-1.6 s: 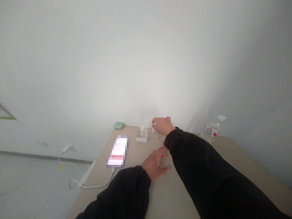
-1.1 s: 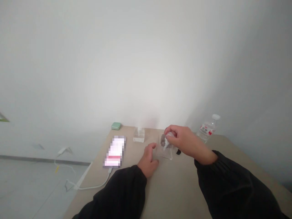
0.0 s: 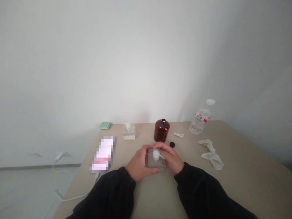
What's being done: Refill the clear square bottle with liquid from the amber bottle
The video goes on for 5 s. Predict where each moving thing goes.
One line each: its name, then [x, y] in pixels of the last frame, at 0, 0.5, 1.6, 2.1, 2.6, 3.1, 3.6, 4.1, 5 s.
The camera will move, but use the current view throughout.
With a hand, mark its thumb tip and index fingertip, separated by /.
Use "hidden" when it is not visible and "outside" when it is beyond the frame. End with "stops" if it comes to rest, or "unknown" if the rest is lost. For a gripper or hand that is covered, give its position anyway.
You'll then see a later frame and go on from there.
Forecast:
right hand: [157, 151]/[154, 148] [155, 162]/[154, 151] [153, 159]/[151, 154] [153, 160]/[152, 156] [152, 161]/[152, 151] [153, 159]/[151, 153] [155, 159]/[148, 151] [154, 161]/[149, 146] [156, 159]/[150, 148]

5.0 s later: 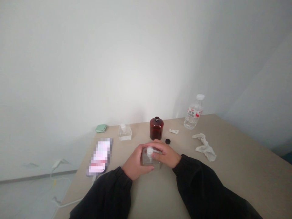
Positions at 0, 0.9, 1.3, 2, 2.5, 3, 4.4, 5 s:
right hand: [151, 156]/[144, 146] [153, 150]/[146, 145] [150, 157]/[145, 145] [153, 150]/[146, 144] [152, 150]/[145, 145] [152, 149]/[146, 146] [151, 148]/[148, 152] [151, 149]/[146, 148]

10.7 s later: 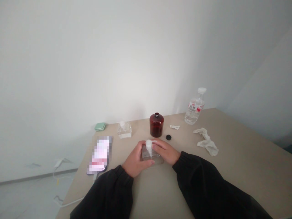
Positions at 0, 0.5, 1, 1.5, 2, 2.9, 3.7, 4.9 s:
right hand: [151, 144]/[145, 145] [151, 145]/[145, 145] [151, 145]/[146, 146] [151, 145]/[148, 149] stops

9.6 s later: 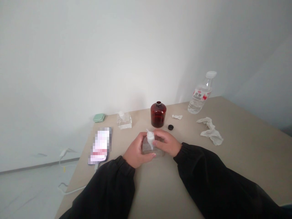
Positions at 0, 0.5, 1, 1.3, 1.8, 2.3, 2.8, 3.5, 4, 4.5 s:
white pump cap: [151, 136] [150, 136] [151, 136] [154, 132] [159, 129] [162, 127] [166, 123] [163, 123] [160, 124] [157, 127]
right hand: [151, 142]/[148, 139] [153, 138]/[149, 139] [154, 136]/[149, 139] [155, 135]/[152, 135] [161, 133]/[155, 130] [164, 130]/[157, 126] [167, 126]/[160, 121] [162, 126]/[161, 122] [159, 129]/[158, 122] [157, 131]/[155, 124]

